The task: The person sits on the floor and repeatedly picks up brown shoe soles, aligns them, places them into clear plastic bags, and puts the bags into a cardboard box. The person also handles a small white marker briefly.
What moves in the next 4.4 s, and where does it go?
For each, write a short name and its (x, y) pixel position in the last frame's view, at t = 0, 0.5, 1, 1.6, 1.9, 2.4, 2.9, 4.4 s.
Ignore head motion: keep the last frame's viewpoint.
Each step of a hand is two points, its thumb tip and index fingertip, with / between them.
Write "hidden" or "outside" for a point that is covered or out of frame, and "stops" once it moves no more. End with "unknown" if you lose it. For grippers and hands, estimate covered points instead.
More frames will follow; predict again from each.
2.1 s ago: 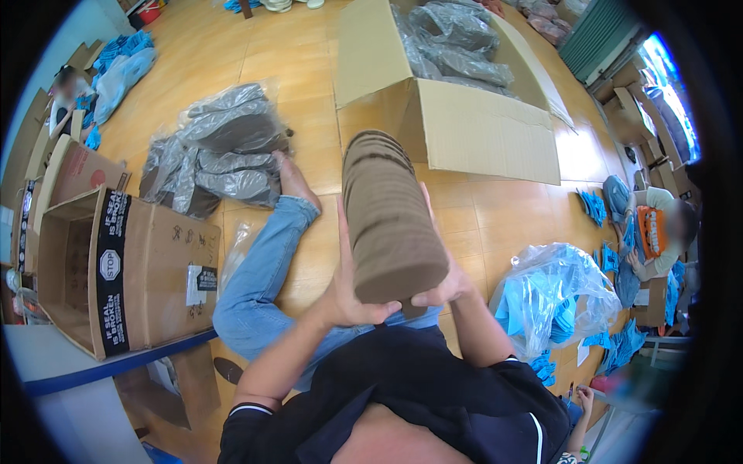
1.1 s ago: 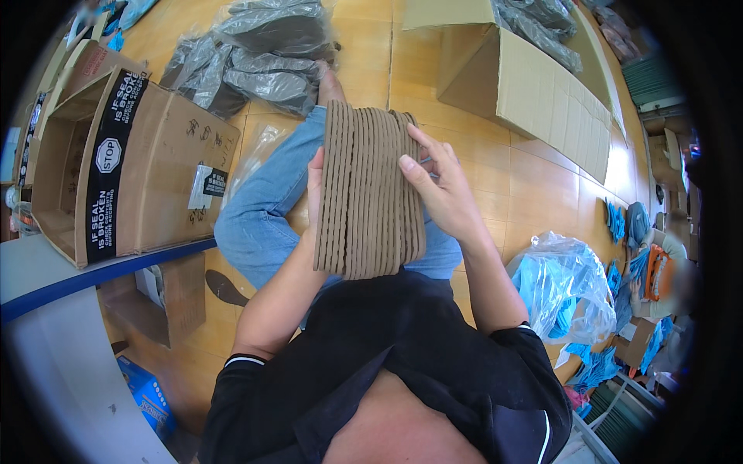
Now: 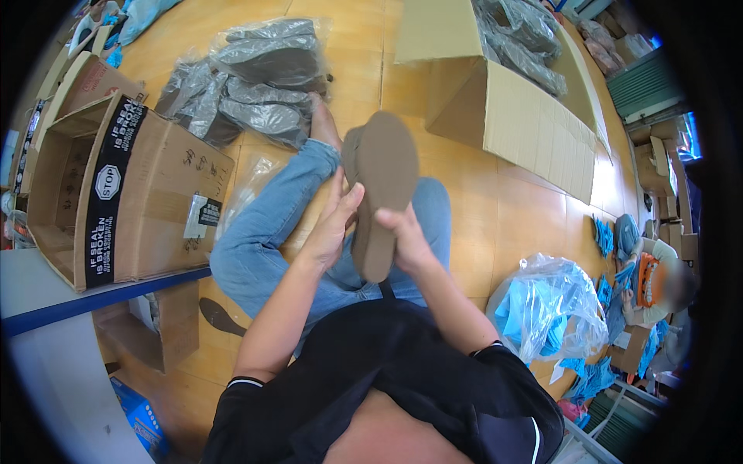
stack of brown shoe soles: (381, 191) (332, 210) (331, 211) (320, 230) (315, 219) (361, 225) (377, 218) (294, 232)
left hand: (357, 186)/(348, 171) (277, 201)/(322, 176) (280, 212)/(314, 186) (276, 221)/(317, 203) (269, 215)/(319, 192) (311, 216)/(355, 208) (331, 209)/(341, 204) (287, 249)/(285, 221)
right hand: (378, 214)/(379, 179) (364, 221)/(390, 169) (358, 218)/(373, 173) (388, 146)/(400, 141) (373, 164)/(373, 152) (373, 252)/(374, 192) (375, 238)/(408, 172) (339, 186)/(376, 175)

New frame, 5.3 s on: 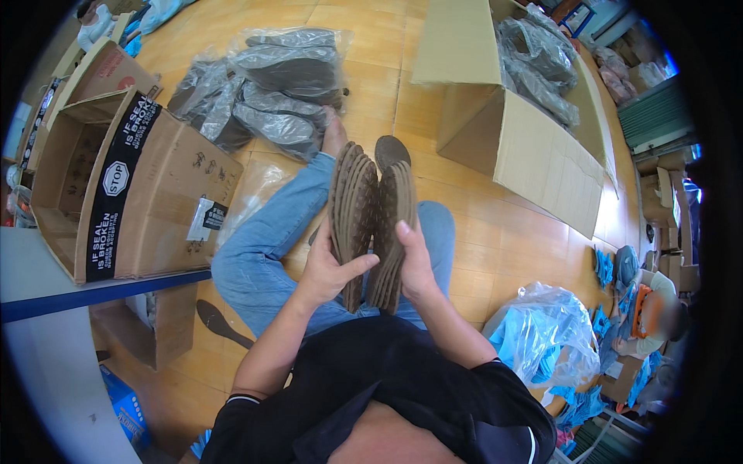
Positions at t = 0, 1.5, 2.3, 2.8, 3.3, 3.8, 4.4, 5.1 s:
stack of brown shoe soles: (367, 226) (357, 215) (362, 215) (326, 239) (318, 235) (285, 225) (356, 215) (350, 207)
single brown shoe sole: hidden hidden hidden (450, 175) (338, 74) hidden hidden hidden
left hand: (374, 257)/(355, 209) (350, 218)/(333, 205) (340, 219)/(344, 197) (298, 242)/(332, 228) (301, 245)/(327, 234) (270, 232)/(275, 207) (346, 225)/(348, 189) (356, 231)/(331, 192)
right hand: (399, 222)/(390, 198) (395, 154)/(416, 149) (410, 192)/(408, 168) (465, 191)/(443, 176) (363, 94)/(371, 69) (280, 118)/(288, 86) (436, 197)/(444, 170) (399, 215)/(413, 176)

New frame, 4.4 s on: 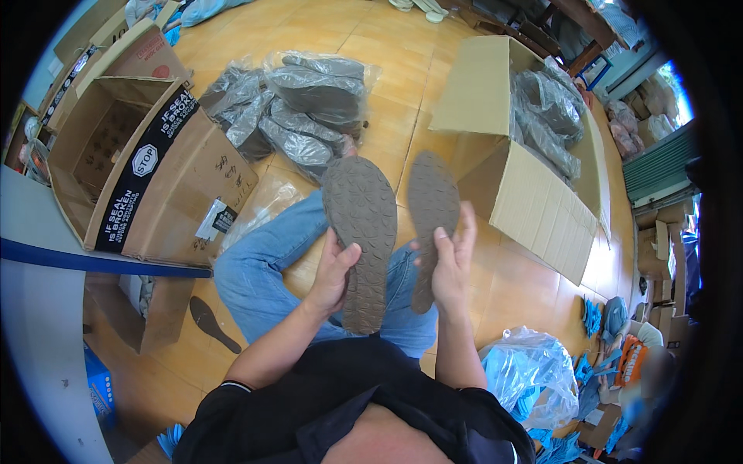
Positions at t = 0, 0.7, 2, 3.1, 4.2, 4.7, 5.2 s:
stack of brown shoe soles: (362, 238) (355, 231) (382, 237) (383, 239) (406, 302) (406, 253) (557, 269)
left hand: (353, 245)/(357, 215) (361, 252)/(343, 215) (368, 255)/(359, 222) (352, 240)/(368, 224) (376, 293)/(417, 286) (378, 243)/(413, 240) (373, 239)/(371, 220)
right hand: (436, 232)/(446, 209) (401, 244)/(417, 210) (415, 243)/(456, 210) (409, 240)/(439, 208) (414, 245)/(400, 224) (440, 248)/(472, 216) (569, 269)/(563, 249)

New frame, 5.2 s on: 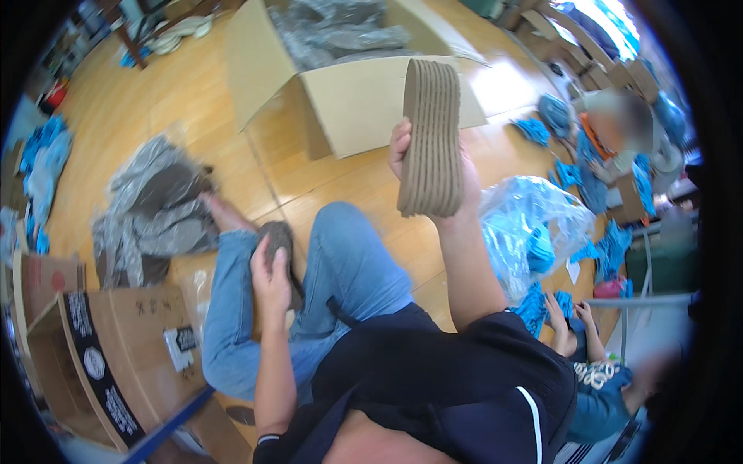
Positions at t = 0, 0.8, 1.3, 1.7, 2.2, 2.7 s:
stack of brown shoe soles: (431, 139) (497, 104) (429, 201) (405, 231) (385, 235) (385, 235)
small stack of brown treaded shoe soles: (277, 258) (280, 258) (286, 259) (278, 238) (265, 256) (244, 278)
left hand: (276, 257)/(265, 243) (285, 260)/(267, 260) (289, 260)/(276, 256) (286, 251)/(267, 231) (263, 288)/(260, 248) (252, 296)/(250, 265)
right hand: (449, 125)/(420, 117) (480, 153)/(537, 126) (431, 197)/(442, 192) (405, 226)/(422, 218) (271, 266)/(258, 243) (273, 256)/(266, 220)

